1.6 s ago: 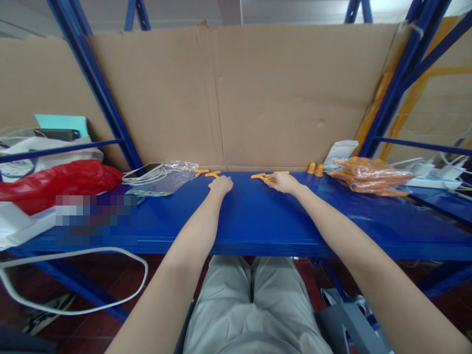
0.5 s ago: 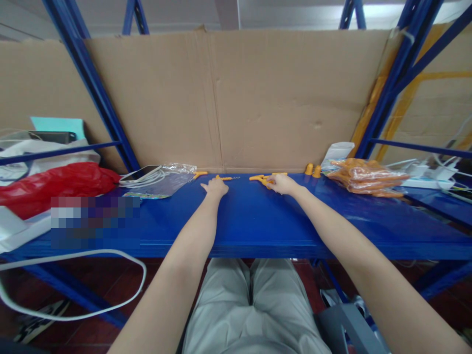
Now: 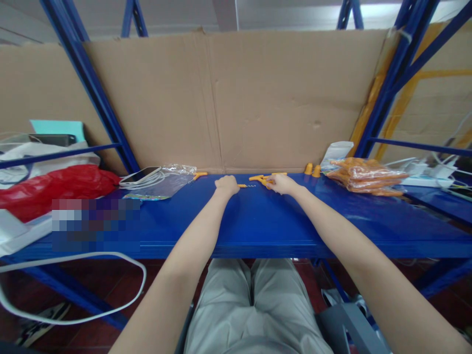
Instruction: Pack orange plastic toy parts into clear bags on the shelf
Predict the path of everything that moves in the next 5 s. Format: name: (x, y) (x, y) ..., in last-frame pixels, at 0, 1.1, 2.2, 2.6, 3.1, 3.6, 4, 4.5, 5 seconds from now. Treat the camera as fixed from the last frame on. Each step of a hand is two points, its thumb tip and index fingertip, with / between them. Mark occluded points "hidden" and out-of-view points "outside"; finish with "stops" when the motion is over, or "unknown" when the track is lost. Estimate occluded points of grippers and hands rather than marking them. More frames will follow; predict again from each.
orange plastic cone sleeve: (308, 169) (308, 169) (306, 171) (306, 170) (303, 175) (298, 178) (297, 177) (293, 168) (291, 181)
orange plastic cone sleeve: (316, 171) (316, 171) hidden hidden (304, 179) (300, 184) (300, 184) (305, 180) (305, 180)
left hand: (236, 185)/(232, 183) (242, 187)/(241, 188) (244, 186)/(241, 187) (243, 187)/(241, 187) (244, 186)/(241, 187) (243, 187)/(242, 187) stops
right hand: (263, 184)/(264, 184) (271, 176)/(268, 179) (302, 173)/(306, 166) (303, 171)/(306, 163) (301, 171)/(301, 169) (298, 177)/(297, 175) (296, 177)/(295, 173) (291, 168)/(292, 163) (288, 190)/(290, 188)

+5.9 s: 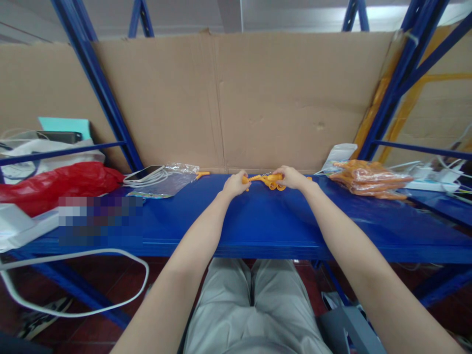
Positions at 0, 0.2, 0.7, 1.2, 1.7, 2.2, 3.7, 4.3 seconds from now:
orange plastic cone sleeve: (277, 177) (276, 177) (278, 174) (274, 176) (269, 173) (267, 173) (266, 176) (265, 179)
right hand: (279, 181)/(272, 178) (276, 181)/(271, 177) (280, 178)/(275, 174) (276, 179)/(271, 174) (275, 176)/(265, 166) (268, 175)/(268, 167) (266, 177)/(269, 176) (266, 182)/(269, 181)

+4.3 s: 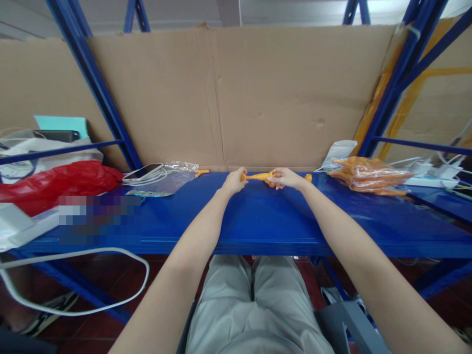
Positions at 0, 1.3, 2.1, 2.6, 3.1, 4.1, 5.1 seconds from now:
orange T-handle corkscrew part: (246, 177) (245, 175) (246, 176) (248, 176) (247, 176) (256, 181) (252, 177)
orange plastic cone sleeve: (309, 177) (309, 177) (309, 177) (309, 177) (309, 177) hidden (292, 184)
left hand: (245, 182)/(246, 175) (245, 181)/(246, 174) (246, 181)/(247, 175) (248, 180)/(249, 174) (248, 180)/(249, 174) (259, 184)/(259, 182) (266, 188)/(266, 183)
right hand: (265, 180)/(269, 178) (265, 176)/(267, 176) (266, 170)/(267, 175) stops

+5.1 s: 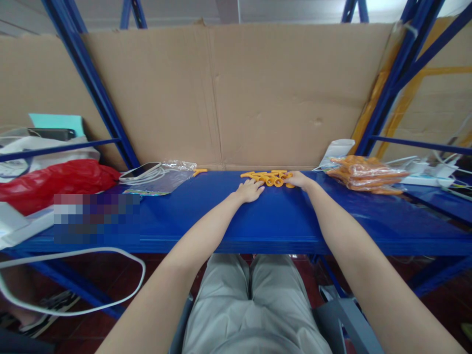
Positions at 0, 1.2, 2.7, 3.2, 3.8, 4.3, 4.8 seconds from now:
orange T-handle corkscrew part: (200, 171) (200, 171) (201, 173) (215, 176) (231, 180) (230, 184) (235, 177)
orange plastic cone sleeve: (290, 183) (288, 182) (288, 181) (288, 182) (287, 179) (290, 176) (272, 172)
left hand: (264, 186)/(264, 182) (242, 182)/(248, 176) (216, 174)/(214, 173) unknown
right hand: (281, 183)/(277, 179) (281, 184)/(279, 181) (282, 184)/(279, 182) (283, 184)/(280, 183) (281, 185)/(278, 181) (288, 182)/(287, 179) (275, 176)/(270, 169)

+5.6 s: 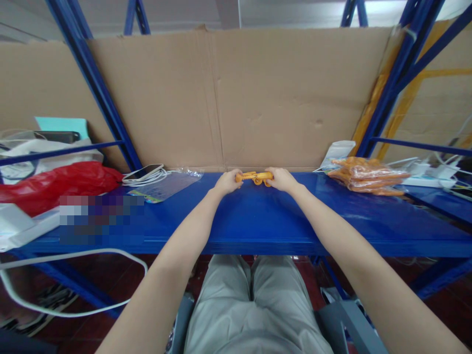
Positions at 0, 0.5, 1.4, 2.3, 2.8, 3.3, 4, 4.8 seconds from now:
orange T-handle corkscrew part: (241, 177) (243, 178) (243, 176) (244, 176) (244, 177) (246, 176) (244, 176) (251, 180)
orange plastic cone sleeve: (265, 176) (264, 175) (262, 176) (262, 175) (262, 175) (263, 176) (261, 176) (257, 184)
left hand: (240, 184)/(242, 176) (244, 183)/(243, 177) (242, 181)/(245, 174) (241, 183)/(244, 175) (242, 182)/(244, 175) (244, 182)/(246, 175) (241, 182)/(244, 175) (252, 186)/(255, 179)
right hand: (267, 180)/(263, 173) (266, 180)/(263, 165) (263, 169)/(266, 175) (264, 177)/(264, 175) (262, 174)/(266, 178) (265, 167)/(269, 181) (270, 167)/(270, 174) (272, 184)/(269, 180)

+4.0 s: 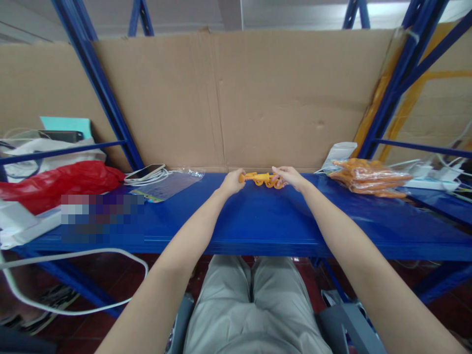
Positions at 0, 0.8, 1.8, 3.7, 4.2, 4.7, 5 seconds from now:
pile of assembled orange corkscrews: (270, 181) (270, 179) (277, 179) (283, 178) (294, 178) (301, 179) (301, 179)
clear plastic bag: (170, 185) (170, 185) (170, 185) (209, 184) (214, 184) (218, 183) (221, 181)
assembled orange corkscrew: hidden hidden hidden (275, 180) (274, 180) (273, 175) (260, 179)
left hand: (242, 183)/(245, 176) (253, 187)/(256, 180) (272, 186)/(270, 182) (237, 181)/(233, 183) (235, 180)/(231, 183) (251, 187)/(238, 186) (252, 190)/(241, 187)
right hand: (271, 168)/(271, 175) (273, 185)/(270, 181) (281, 179)/(280, 179) (288, 178)/(292, 178) (274, 183)/(278, 183) (276, 176)/(280, 177) (264, 179)/(268, 179)

